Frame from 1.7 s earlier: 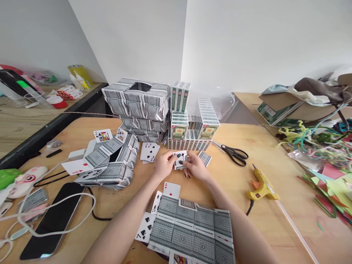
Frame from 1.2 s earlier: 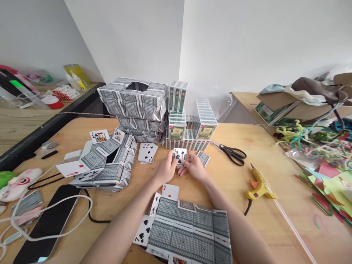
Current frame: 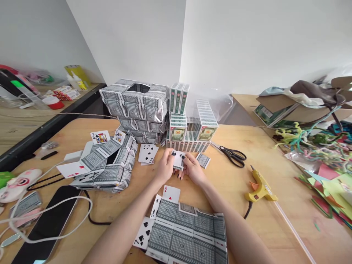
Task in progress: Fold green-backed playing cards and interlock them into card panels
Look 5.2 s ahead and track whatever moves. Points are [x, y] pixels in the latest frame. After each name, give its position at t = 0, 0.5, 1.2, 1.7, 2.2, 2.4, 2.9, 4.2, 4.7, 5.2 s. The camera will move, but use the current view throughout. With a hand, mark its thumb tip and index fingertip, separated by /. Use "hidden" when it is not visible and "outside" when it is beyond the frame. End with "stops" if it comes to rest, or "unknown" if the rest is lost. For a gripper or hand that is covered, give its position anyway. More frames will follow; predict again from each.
folded green-backed playing cards: [178, 159] [179, 162] [180, 161] [181, 160] [182, 164] [182, 164] [181, 166] [180, 165] [181, 162] [182, 162]
left hand: [173, 157]/[175, 154] [173, 158]/[176, 157] [177, 156]/[178, 157] [177, 157]/[179, 157] [180, 160]/[180, 160] [181, 160]/[181, 160] [180, 160]/[178, 163] [177, 158]/[177, 160] [176, 158]/[178, 159] [178, 158]/[177, 163]
right hand: [182, 158]/[180, 156] [182, 158]/[182, 158] [184, 156]/[183, 155] [185, 158]/[182, 159] [185, 157]/[185, 162] [185, 158]/[185, 163] [183, 161]/[185, 165] [183, 162]/[180, 162] [185, 157]/[185, 159] [185, 157]/[187, 160]

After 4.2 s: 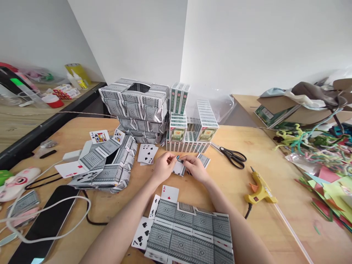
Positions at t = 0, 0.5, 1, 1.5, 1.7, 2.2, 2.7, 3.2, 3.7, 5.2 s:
folded green-backed playing cards: [179, 166] [180, 162] [181, 163] [181, 161] [180, 161] [182, 161] [182, 161] [180, 161] [180, 162] [181, 159]
right hand: [183, 162]/[179, 163] [184, 158]/[185, 159] [185, 158]/[186, 160] [186, 157]/[188, 159] [184, 159]/[185, 160] [187, 160]/[182, 159] [189, 160]/[181, 159] [185, 161]/[185, 163] [185, 161]/[183, 161] [188, 154]/[185, 156]

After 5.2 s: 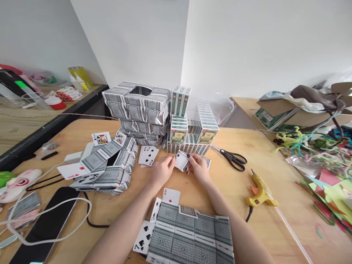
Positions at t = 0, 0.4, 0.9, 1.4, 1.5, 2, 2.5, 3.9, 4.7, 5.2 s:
left hand: [174, 160]/[173, 165] [173, 160]/[170, 167] [175, 160]/[179, 152] [175, 159]/[178, 156] [175, 160]/[179, 156] [166, 156]/[168, 150] [180, 165]/[179, 162] [181, 168]/[181, 167] [184, 171]/[184, 171] [183, 166]/[183, 164]
right hand: [188, 156]/[186, 158] [188, 157]/[183, 154] [184, 161]/[183, 156] [185, 162]/[183, 163] [185, 162]/[183, 164] [183, 166]/[178, 162] [191, 155]/[186, 153] [184, 162]/[182, 156] [184, 164]/[185, 160] [184, 164]/[186, 152]

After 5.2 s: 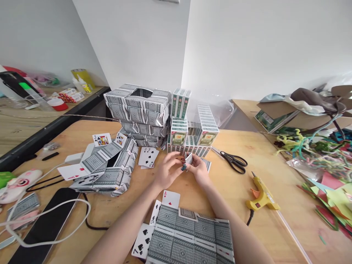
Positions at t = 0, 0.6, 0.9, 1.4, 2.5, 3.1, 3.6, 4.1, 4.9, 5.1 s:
folded green-backed playing cards: [186, 161] [182, 161] [181, 159] [179, 162] stops
left hand: [183, 168]/[183, 166] [182, 167]/[181, 157] [180, 167]/[178, 152] [176, 168]/[181, 154] [176, 168]/[182, 156] stops
right hand: [184, 165]/[186, 154] [179, 171]/[184, 154] [186, 161]/[183, 155] [185, 162]/[180, 158] [183, 163]/[183, 163] [183, 163]/[182, 162] [185, 163]/[180, 161] [184, 164]/[180, 161] [183, 162]/[183, 164] [182, 163]/[184, 165]

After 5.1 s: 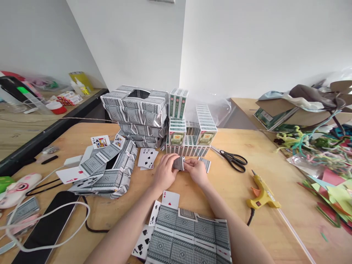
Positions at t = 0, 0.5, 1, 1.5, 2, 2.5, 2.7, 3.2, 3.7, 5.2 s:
five of spades card: [146, 158] [146, 158] [146, 158] [146, 158] [146, 158] [147, 153] [148, 154] [181, 163] [176, 164] [180, 167]
two of spades card: hidden hidden hidden hidden hidden hidden hidden [147, 158] [145, 156] [177, 157]
left hand: [175, 168]/[180, 157] [174, 167]/[178, 155] [177, 169]/[178, 154] [179, 169]/[177, 170] [173, 163]/[172, 168] [155, 162]/[153, 153] [155, 162]/[156, 154] [176, 171]/[182, 167] [158, 163]/[159, 151] [180, 172]/[184, 160]
right hand: [181, 163]/[183, 165] [181, 167]/[178, 160] [182, 167]/[179, 161] [184, 161]/[183, 166] [186, 160]/[185, 166] [188, 161]/[186, 160] [187, 161]/[184, 160] [187, 160]/[181, 166] [185, 161]/[182, 161] [184, 164]/[185, 163]

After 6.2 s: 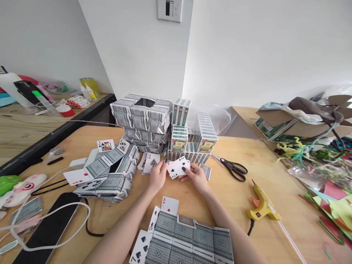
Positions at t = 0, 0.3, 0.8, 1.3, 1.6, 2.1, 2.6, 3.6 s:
left hand: [168, 163]/[171, 167] [175, 168]/[176, 167] [178, 171]/[177, 174] [174, 165]/[176, 170] [175, 167]/[178, 166] stops

